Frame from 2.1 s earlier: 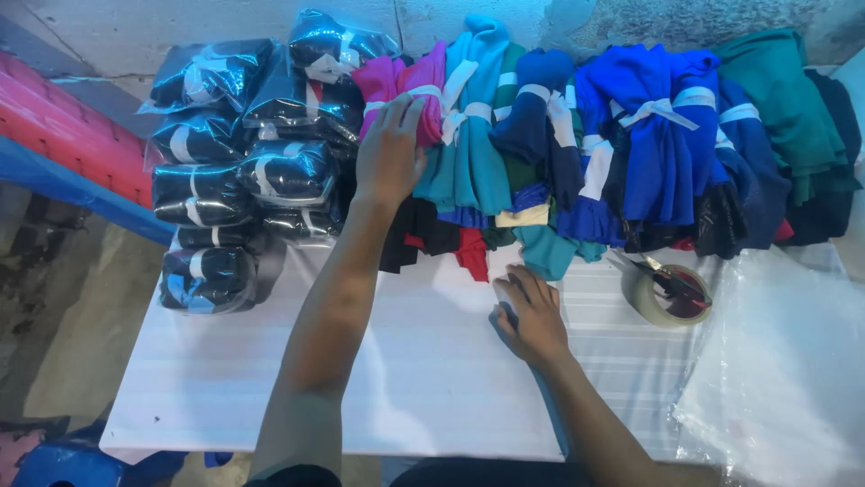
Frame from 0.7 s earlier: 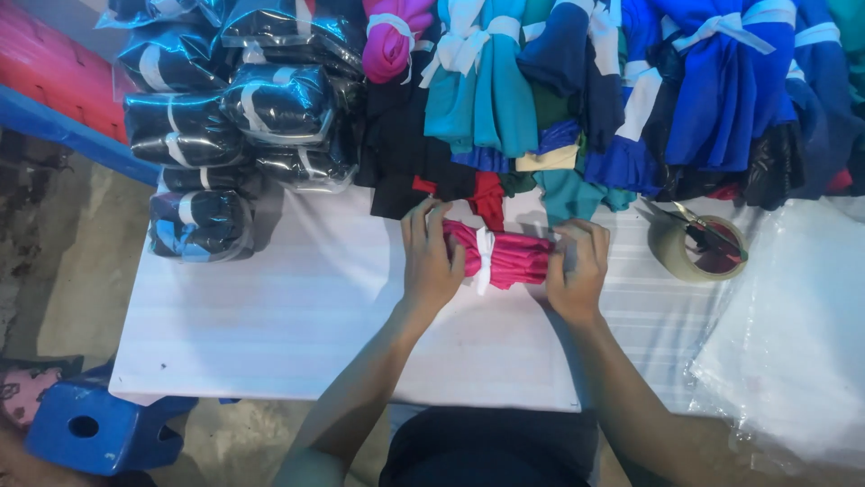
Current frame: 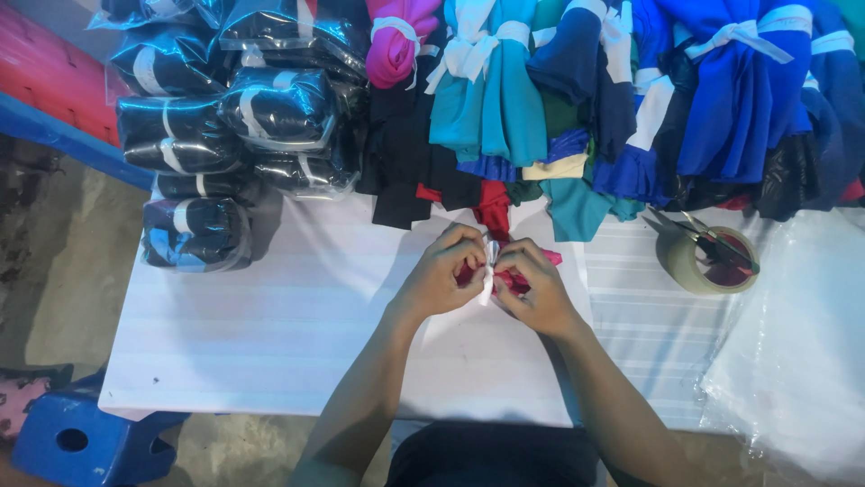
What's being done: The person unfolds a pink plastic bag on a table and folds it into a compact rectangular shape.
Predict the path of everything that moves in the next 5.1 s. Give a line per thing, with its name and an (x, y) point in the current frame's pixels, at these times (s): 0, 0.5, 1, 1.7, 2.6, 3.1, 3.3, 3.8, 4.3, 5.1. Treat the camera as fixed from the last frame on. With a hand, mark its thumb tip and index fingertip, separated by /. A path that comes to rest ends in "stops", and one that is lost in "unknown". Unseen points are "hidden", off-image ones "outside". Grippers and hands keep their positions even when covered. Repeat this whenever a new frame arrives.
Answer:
right hand: (493, 277)/(493, 270) (492, 272)/(491, 268) (491, 273)/(495, 274) (490, 271)/(489, 269) (490, 268)/(488, 269) (504, 262)/(500, 269) (492, 268)/(493, 266) stops

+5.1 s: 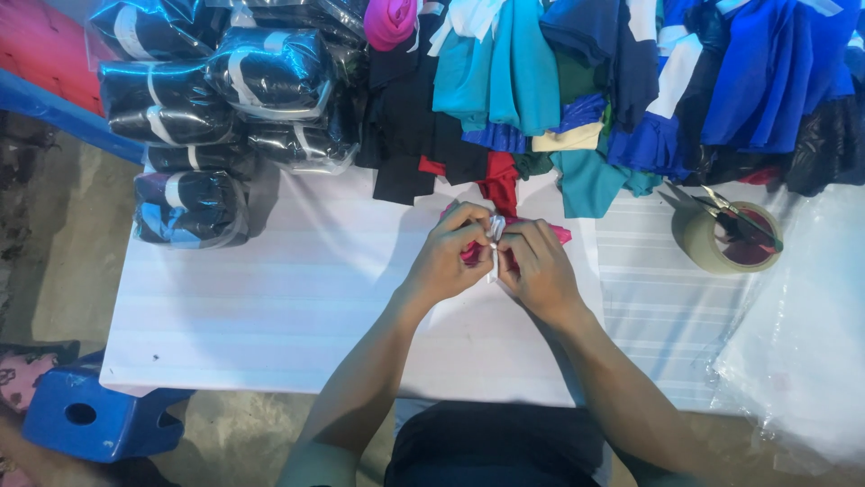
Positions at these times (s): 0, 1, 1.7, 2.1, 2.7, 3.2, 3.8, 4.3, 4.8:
right hand: (501, 243)/(502, 250) (496, 253)/(500, 255) (498, 250)/(501, 251) (503, 252)/(506, 254) (506, 248)/(509, 250) (507, 242)/(501, 245) (517, 249)/(516, 269) (518, 256)/(490, 240) (515, 251)/(516, 247)

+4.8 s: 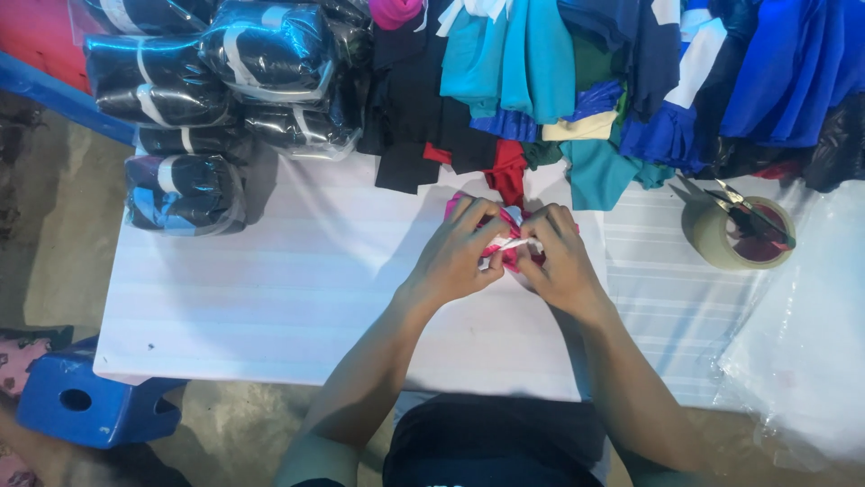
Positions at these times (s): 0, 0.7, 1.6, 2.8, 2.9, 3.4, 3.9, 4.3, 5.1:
pink fabric piece: (511, 235) (508, 239) (516, 263) (522, 263) (523, 263) (519, 263) (496, 252) (503, 257) (486, 216)
white cloth tie strip: (511, 243) (541, 241) (634, 236) (660, 260) (675, 265) stops
left hand: (497, 250)/(504, 238) (499, 248)/(498, 247) (492, 230)/(491, 229) (497, 228)/(494, 230) (497, 228)/(494, 232) (490, 228)/(492, 226) (499, 269)/(497, 207) (491, 282)/(507, 227) (439, 213)/(454, 166)
right hand: (523, 244)/(525, 240) (568, 222)/(558, 218) (706, 230)/(699, 219) (666, 256)/(678, 247) (706, 262)/(719, 256) (589, 272)/(600, 250) (511, 249)/(518, 233) (552, 252)/(537, 233) (558, 260)/(574, 216)

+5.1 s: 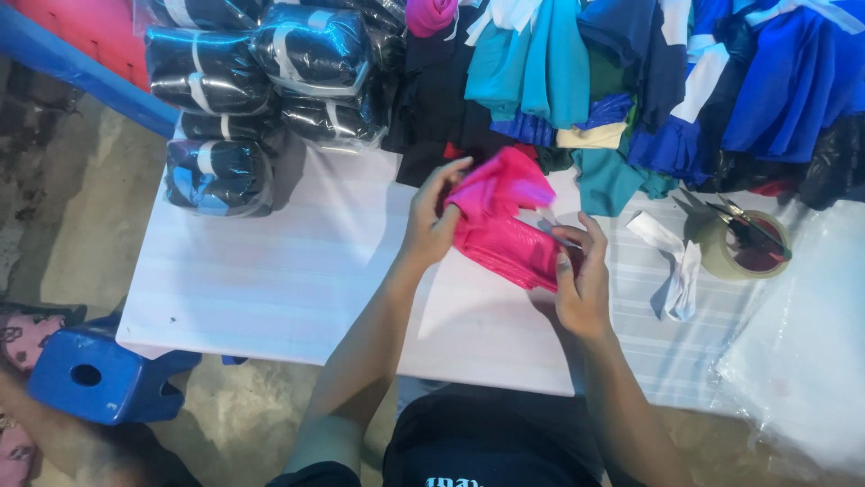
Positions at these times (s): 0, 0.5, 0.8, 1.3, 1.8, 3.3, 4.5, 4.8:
pink fabric piece: (500, 210) (449, 212) (463, 217) (482, 196) (655, 309) (634, 303) (665, 293) (665, 293)
pink fabric piece: (520, 254) (504, 243) (518, 255) (572, 291) (649, 378) (482, 242) (491, 243) (502, 245)
left hand: (456, 205)/(473, 161) (430, 193)/(401, 167) (440, 185)/(411, 149) (482, 166)/(464, 138) (669, 369)/(749, 378) (497, 204)/(493, 193) (456, 230)/(469, 206) (497, 264)/(499, 219)
right hand: (566, 254)/(582, 214) (512, 259)/(522, 223) (532, 267)/(535, 245) (579, 304)/(569, 274) (615, 315)/(598, 273) (618, 275)/(620, 237) (514, 227)/(510, 201) (526, 210)/(517, 197)

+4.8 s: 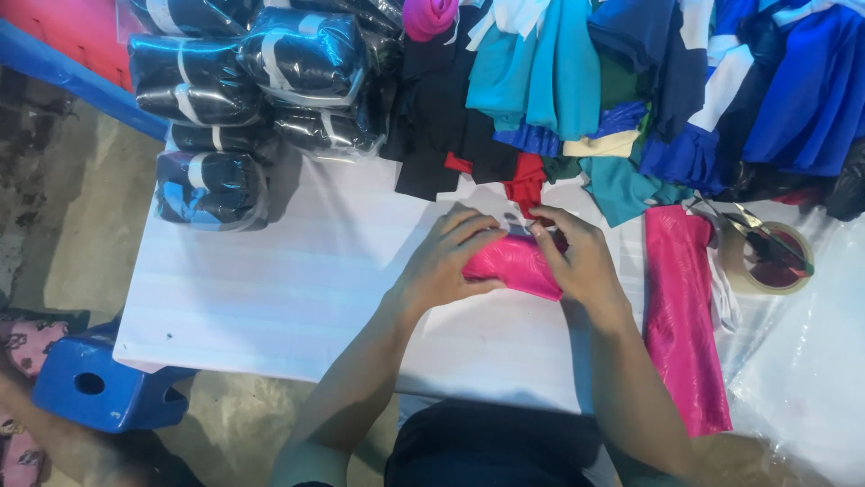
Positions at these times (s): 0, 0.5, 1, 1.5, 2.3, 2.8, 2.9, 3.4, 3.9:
pink fabric piece: (511, 264) (522, 267) (515, 258) (449, 246) (488, 280) (521, 281) (518, 278) (509, 277) (510, 262)
left hand: (505, 283)/(507, 237) (514, 287)/(528, 249) (494, 246)/(500, 231) (364, 237)/(326, 218) (404, 249)/(400, 248) (468, 280)/(471, 239) (468, 295)/(472, 252) (414, 285)/(412, 282) (417, 210)/(418, 213)
right hand: (536, 227)/(526, 213) (553, 239)/(548, 210) (553, 250)/(553, 211) (545, 247)/(540, 220) (568, 287)/(568, 278) (571, 285)/(580, 249) (553, 306)/(551, 284) (597, 306)/(592, 298) (607, 232)/(604, 229)

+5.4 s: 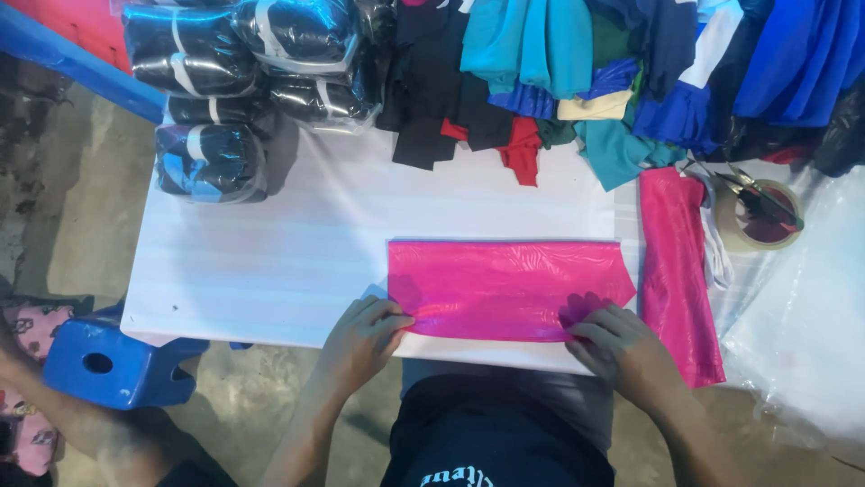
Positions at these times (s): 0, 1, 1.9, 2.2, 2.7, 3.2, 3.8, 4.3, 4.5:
pink fabric piece: (507, 289) (505, 286) (505, 245) (505, 248) (504, 259) stops
left hand: (404, 334)/(411, 324) (425, 234)/(430, 234) (436, 267)/(442, 255) (421, 341)/(434, 322) (413, 346)/(427, 340) (426, 359)/(432, 349) (430, 189)/(432, 174) (430, 195)/(441, 179) (430, 205)/(441, 185)
right hand: (568, 344)/(574, 333) (517, 297)/(522, 274) (603, 210)/(600, 198) (576, 354)/(570, 339) (578, 370)/(578, 368) (573, 377)/(566, 366) (576, 190)/(574, 179) (583, 199)/(584, 189) (590, 195)/(588, 190)

